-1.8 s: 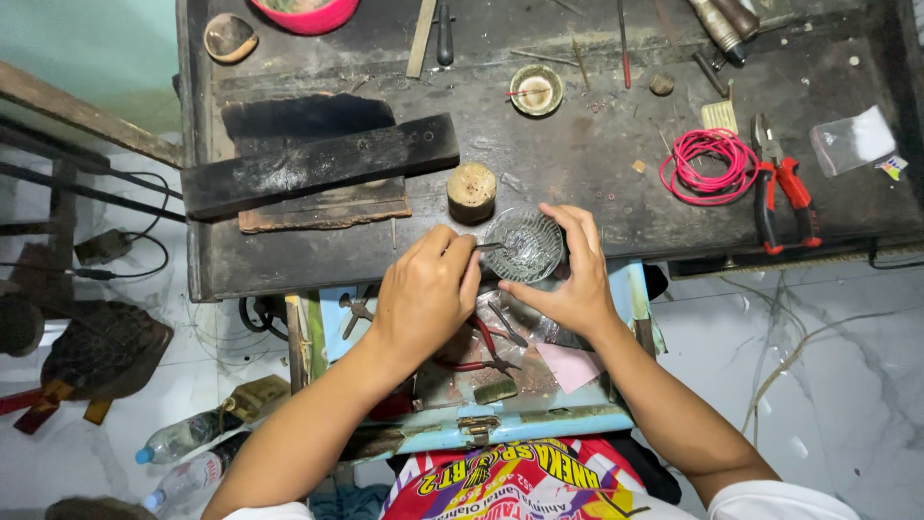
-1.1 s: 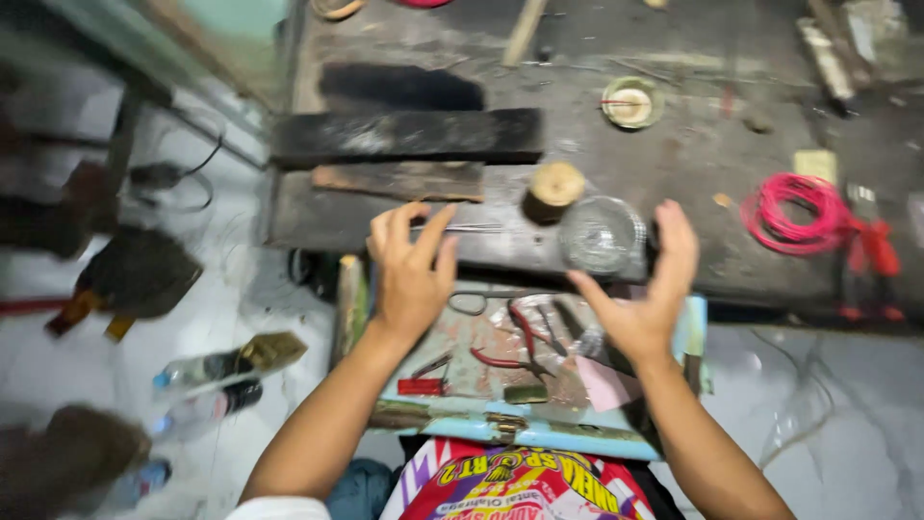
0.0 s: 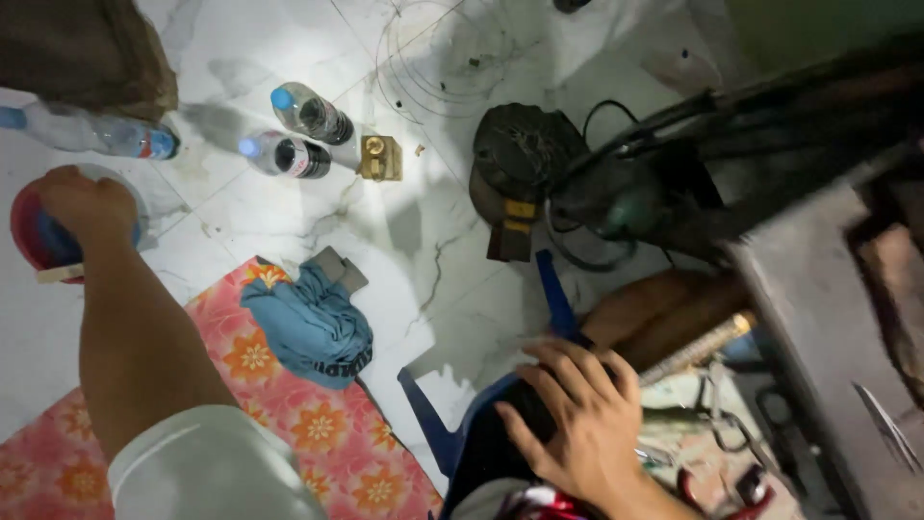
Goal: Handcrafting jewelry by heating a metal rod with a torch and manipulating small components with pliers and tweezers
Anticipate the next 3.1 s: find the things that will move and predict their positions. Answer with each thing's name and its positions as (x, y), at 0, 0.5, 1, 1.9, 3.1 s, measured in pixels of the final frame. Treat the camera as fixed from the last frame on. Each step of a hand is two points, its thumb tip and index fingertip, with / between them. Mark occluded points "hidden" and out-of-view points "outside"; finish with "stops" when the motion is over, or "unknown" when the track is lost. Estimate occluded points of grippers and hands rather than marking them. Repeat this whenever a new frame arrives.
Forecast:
clear ribbed glass bowl: (607, 292) (607, 292) (607, 292) (607, 292) (641, 216)
right hand: (503, 405)/(522, 358) (624, 488)/(614, 456) (597, 485)/(596, 451) (575, 468)/(561, 427) (613, 258)/(658, 163)

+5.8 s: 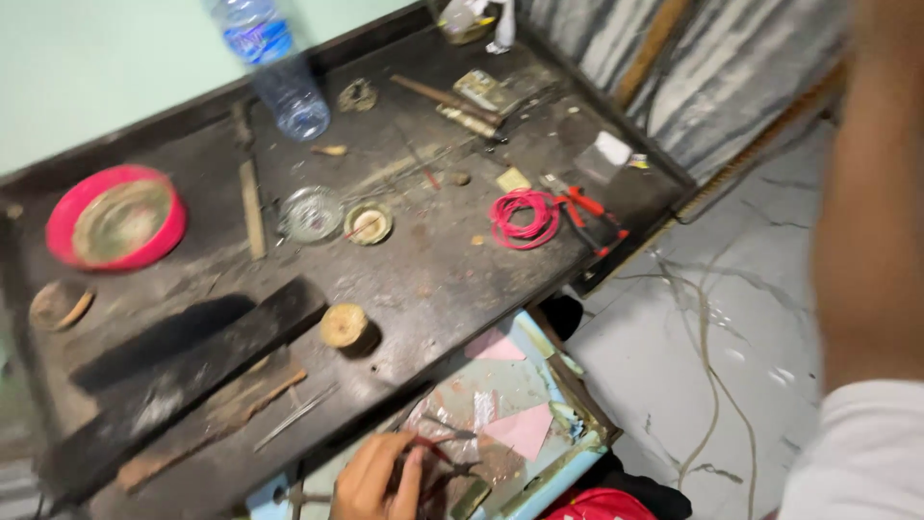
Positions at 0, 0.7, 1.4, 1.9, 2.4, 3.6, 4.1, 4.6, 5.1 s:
left hand: (417, 455)/(415, 439) (383, 452)/(383, 439) (649, 425)/(660, 403) outside (308, 457)/(313, 458) (315, 452)/(311, 425) (302, 459)/(326, 396) (284, 467)/(321, 396) (286, 475)/(327, 397)

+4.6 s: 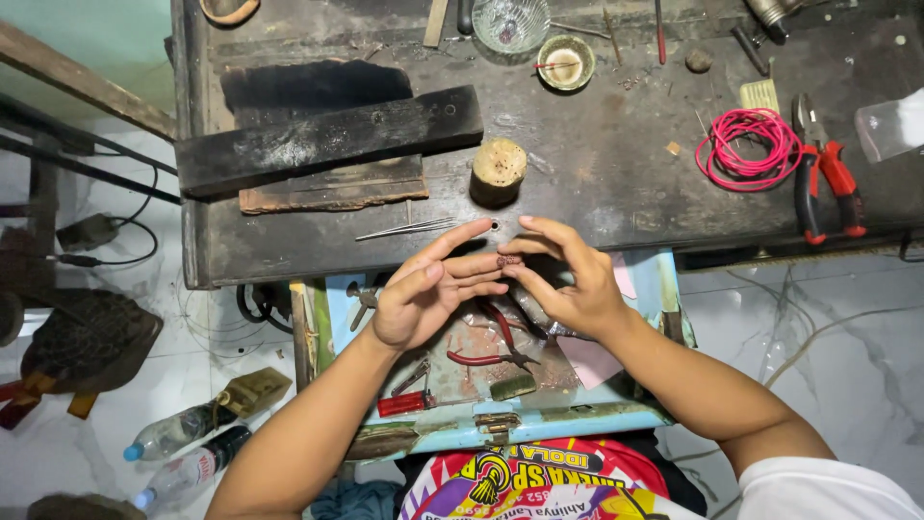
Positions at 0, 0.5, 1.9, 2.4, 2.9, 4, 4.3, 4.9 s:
small clear plastic bag: (892, 127) (892, 127) outside (903, 137) stops
bunch of thin metal wires: hidden hidden hidden hidden hidden hidden (580, 182) (562, 213)
left hand: (431, 266)/(483, 218) (434, 275)/(490, 222) (461, 252)/(487, 226) (458, 245)/(482, 224) (462, 249)/(483, 228) (459, 257)/(479, 239) (459, 255)/(477, 238) (529, 309)/(542, 265)
right hand: (505, 265)/(517, 218) (513, 269)/(525, 220) (918, 139)/outside outside outside (685, 171)/(706, 124) (602, 214)/(613, 173) (588, 215)/(611, 189)

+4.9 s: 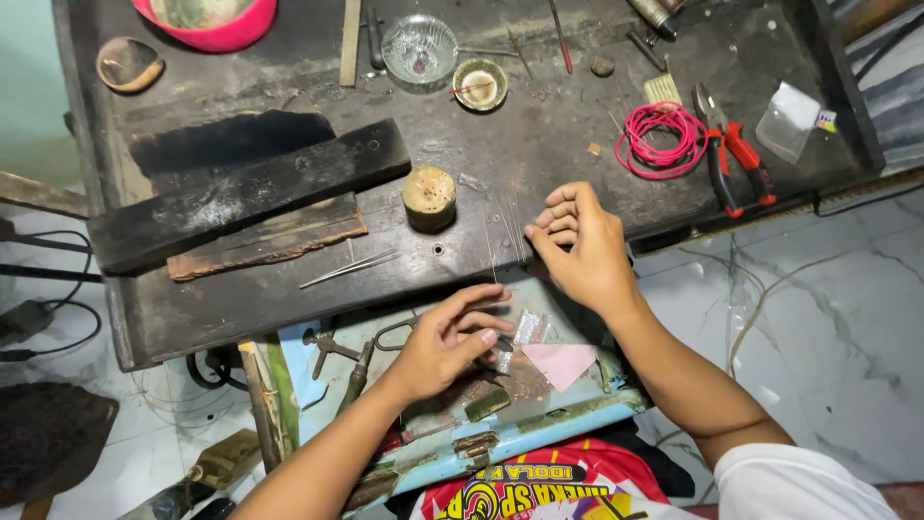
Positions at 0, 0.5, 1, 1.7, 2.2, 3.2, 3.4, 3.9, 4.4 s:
left hand: (494, 333)/(499, 287) (506, 334)/(508, 276) (523, 344)/(526, 275) (518, 339)/(523, 283) (526, 340)/(535, 278) (495, 312)/(510, 284) (493, 311)/(508, 285) (488, 313)/(505, 288) (487, 313)/(503, 290)
right hand: (534, 232)/(551, 205) (541, 240)/(523, 205) (546, 241)/(528, 205) (553, 237)/(531, 206) (554, 235)/(531, 207) (560, 231)/(530, 210) (557, 232)/(525, 210) (550, 234)/(522, 208) (519, 275)/(521, 204)

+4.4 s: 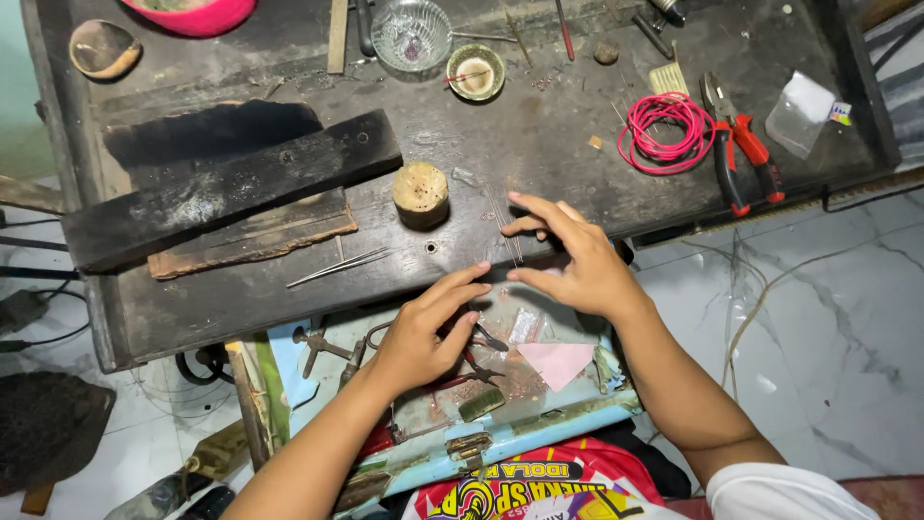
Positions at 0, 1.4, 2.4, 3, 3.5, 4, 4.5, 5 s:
single thin metal wire: hidden hidden hidden hidden (738, 20) (654, 95) (552, 187) (422, 304)
left hand: (475, 315)/(492, 291) (485, 311)/(499, 286) (480, 306)/(495, 283) (481, 308)/(495, 285) (479, 311)/(493, 285) (475, 319)/(492, 291) (442, 333)/(446, 302) (431, 314)/(434, 316)
right hand: (509, 275)/(511, 200) (797, 55)/(839, 7) (790, 14)/outside (766, 29)/outside (760, 32)/outside outside (478, 316)/(475, 263) (438, 328)/(433, 290)

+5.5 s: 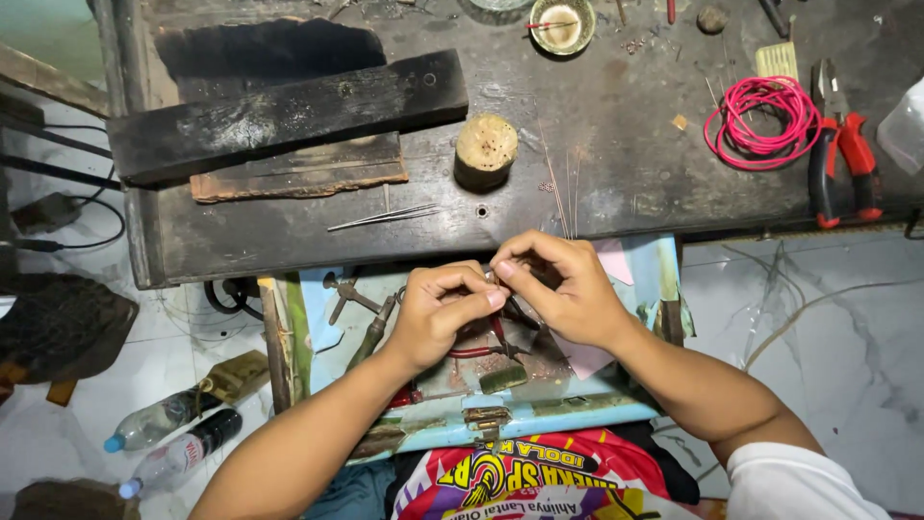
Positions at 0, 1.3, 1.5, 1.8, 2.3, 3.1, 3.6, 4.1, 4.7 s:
single thin metal wire: (491, 276) (476, 283) (477, 284) (494, 277) (510, 266) (577, 164) (577, 188) stops
left hand: (502, 298)/(498, 307) (459, 262)/(462, 268) (469, 267)/(469, 275) (496, 288)/(495, 287) (494, 292)/(499, 281) (458, 249)/(470, 240) (462, 251)/(473, 243) stops
right hand: (502, 266)/(497, 269) (492, 291)/(497, 295) (490, 294)/(492, 292) (499, 282)/(496, 267) (545, 246)/(544, 248) (597, 210)/(597, 213) (588, 215)/(586, 205) (573, 233)/(569, 212) (562, 243)/(565, 234)

